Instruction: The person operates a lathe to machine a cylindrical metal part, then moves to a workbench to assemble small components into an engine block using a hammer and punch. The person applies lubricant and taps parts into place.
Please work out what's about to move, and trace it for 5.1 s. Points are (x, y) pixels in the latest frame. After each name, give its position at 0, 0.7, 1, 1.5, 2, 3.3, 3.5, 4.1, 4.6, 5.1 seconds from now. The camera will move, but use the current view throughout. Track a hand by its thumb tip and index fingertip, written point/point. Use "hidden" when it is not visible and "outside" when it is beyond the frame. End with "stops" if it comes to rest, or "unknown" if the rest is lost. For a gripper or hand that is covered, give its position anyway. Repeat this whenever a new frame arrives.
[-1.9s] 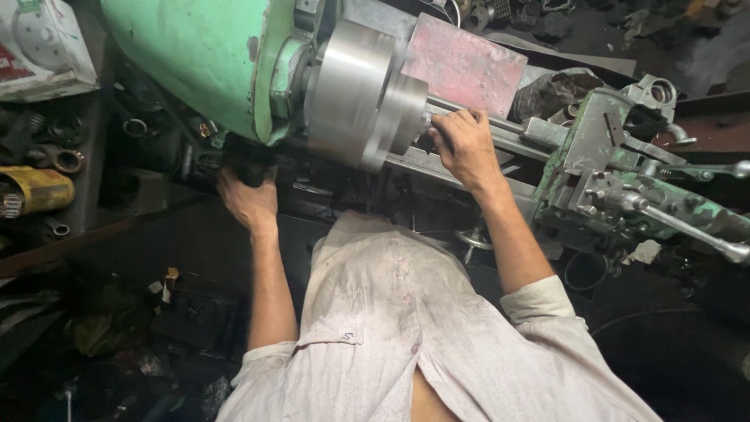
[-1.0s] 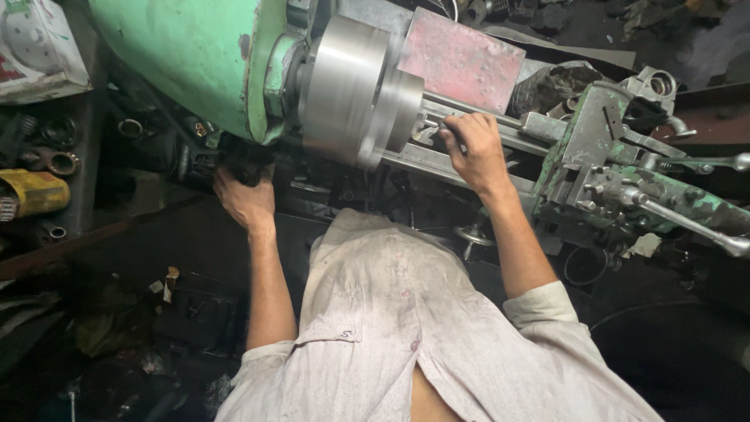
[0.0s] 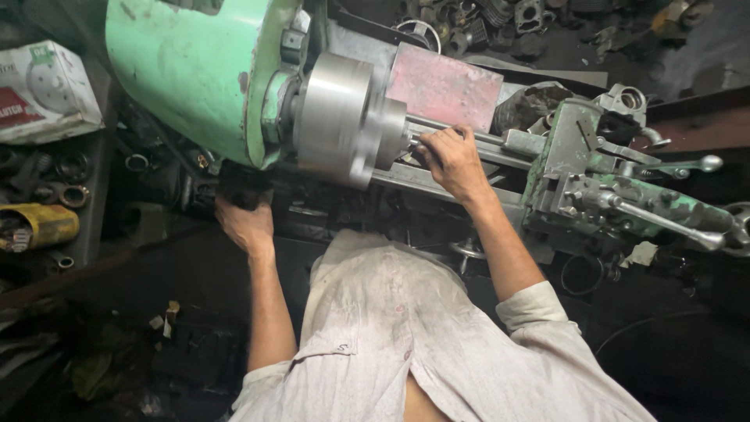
right hand: (420, 150)/(423, 139) (426, 152)/(428, 142) (427, 150)/(428, 140) (416, 150)/(419, 139) (417, 150)/(419, 138) (416, 150)/(418, 139) (415, 149)/(416, 138) (425, 147)/(426, 138) (373, 224)/(380, 210) (329, 196)/(330, 178)

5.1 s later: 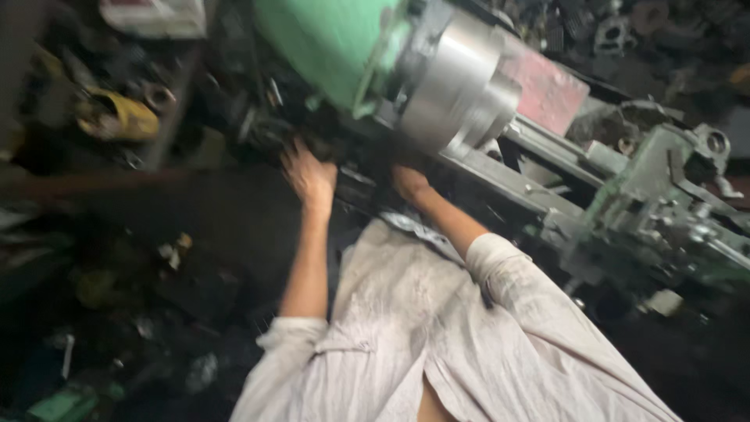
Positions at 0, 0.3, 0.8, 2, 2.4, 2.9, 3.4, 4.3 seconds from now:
small abrasive block: hidden hidden (467, 204) (515, 135) (513, 139) (512, 139) (509, 136) (515, 140)
right hand: (387, 166)/(391, 148) (389, 187)/(393, 178) (467, 212)/(464, 190) (503, 134)/(506, 126) (502, 139)/(501, 132) (507, 138)/(511, 128) (504, 136)/(507, 125) (509, 139)/(514, 129)

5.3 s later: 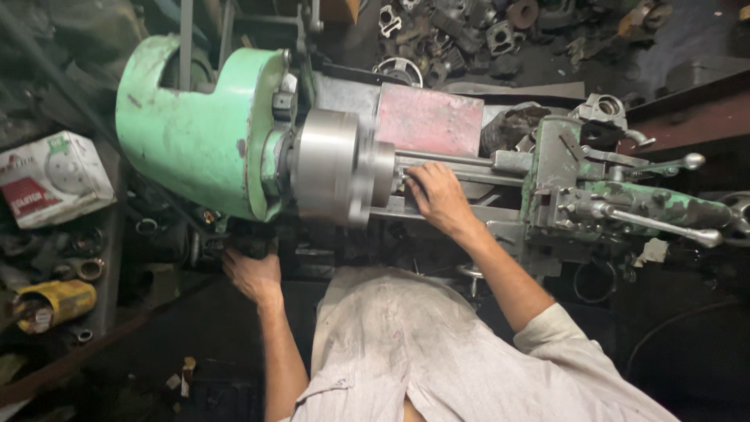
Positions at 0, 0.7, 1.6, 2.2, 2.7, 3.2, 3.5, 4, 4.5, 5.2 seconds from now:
T-handle chuck key: hidden hidden hidden hidden hidden hidden hidden hidden (410, 261) (406, 202)
left hand: (275, 237)/(225, 243) (275, 236)/(226, 240) (275, 239)/(230, 242) (274, 240)/(231, 243) (274, 239)/(228, 240) (276, 237)/(231, 238) (241, 243)/(223, 240) (212, 238)/(197, 225) (215, 259)/(207, 238) (323, 123)/(321, 105)
right hand: (409, 184)/(409, 173) (409, 184)/(409, 172) (416, 184)/(417, 175) (407, 184)/(408, 172) (412, 184)/(413, 173) (391, 249)/(395, 239) (349, 217)/(352, 225) (414, 277)/(412, 265) (407, 273)/(406, 256) (398, 208)/(401, 197)

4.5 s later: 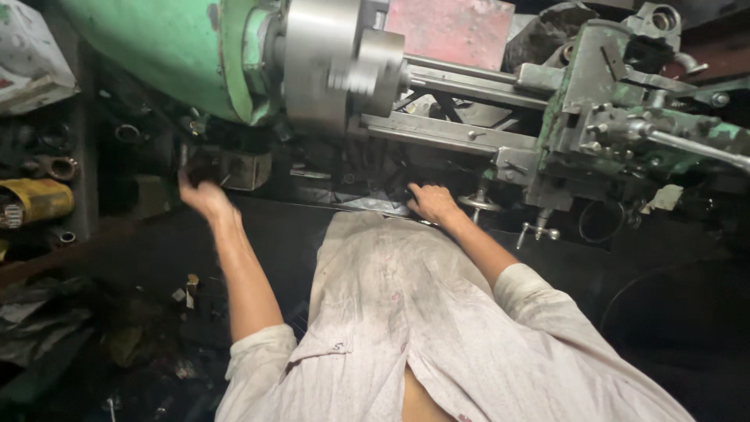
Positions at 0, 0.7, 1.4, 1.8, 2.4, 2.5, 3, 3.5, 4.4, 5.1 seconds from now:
T-handle chuck key: (411, 190) (413, 110) (364, 127) (366, 61) (392, 43) (390, 29) (380, 33) (395, 30) (414, 54) (447, 78)
left hand: (203, 171)/(193, 148) outside (324, 40)/(331, 24) (356, 36)/(359, 2) (394, 44)/outside (393, 49)/outside (382, 50)/(394, 15) (388, 51)/(395, 8) (411, 57)/(393, 24) outside
right hand: (407, 201)/(408, 184) (404, 118)/(408, 103) (358, 134)/(356, 104) (358, 84)/(368, 42) (392, 58)/(412, 5) (397, 33)/outside (383, 29)/(397, 25) (402, 15)/outside (447, 34)/(434, 35) (435, 74)/(438, 60)

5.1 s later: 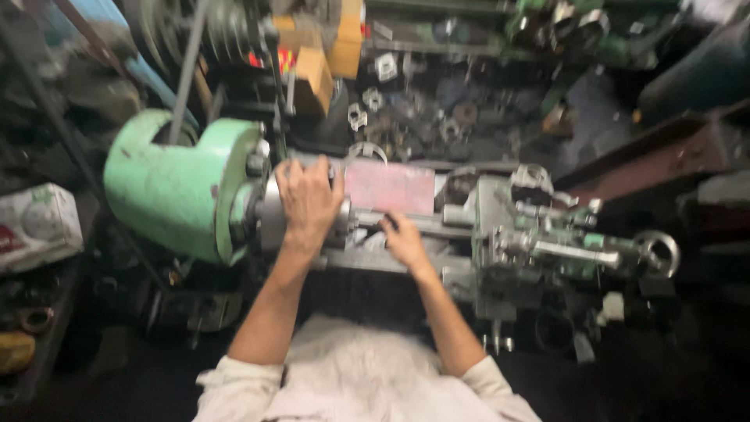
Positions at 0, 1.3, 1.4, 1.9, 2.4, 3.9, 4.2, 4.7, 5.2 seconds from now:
steel engine valve: hidden (411, 251) (408, 258) (410, 295) (378, 319) outside outside outside outside
left hand: (340, 170)/(326, 169) (396, 283)/(400, 274) (396, 281)/(401, 277) (402, 300)/(401, 298) (371, 324)/(372, 321) outside outside outside outside
right hand: (381, 219)/(382, 209) (408, 251)/(405, 252) (410, 250)/(404, 248) (417, 296)/(411, 289) (383, 317)/(377, 311) outside outside outside outside

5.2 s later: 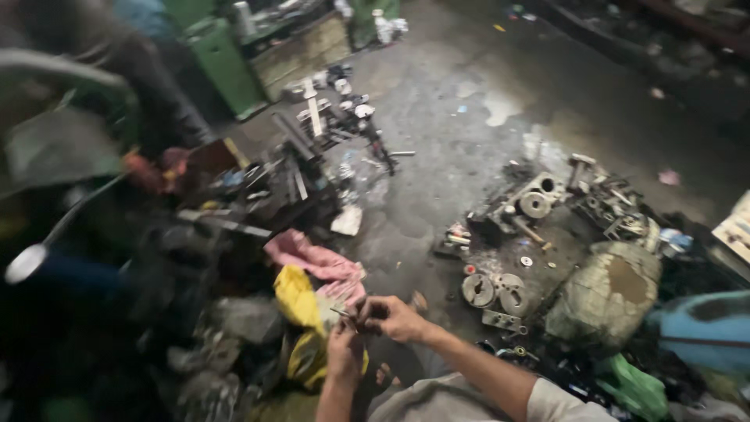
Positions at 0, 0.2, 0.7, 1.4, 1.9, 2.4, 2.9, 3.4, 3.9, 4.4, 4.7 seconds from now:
steel engine valve: (346, 315) (379, 248) (461, 100) outside outside outside outside outside outside outside outside
left hand: (348, 319)/(353, 306) (378, 247)/(386, 239) (453, 105)/(458, 113) outside outside/(534, 4) outside outside outside outside outside outside
right hand: (363, 324)/(363, 323) (389, 261)/(390, 257) (464, 111)/(468, 83) (506, 71)/(503, 64) (550, 0)/(549, 1) outside outside outside outside outside outside

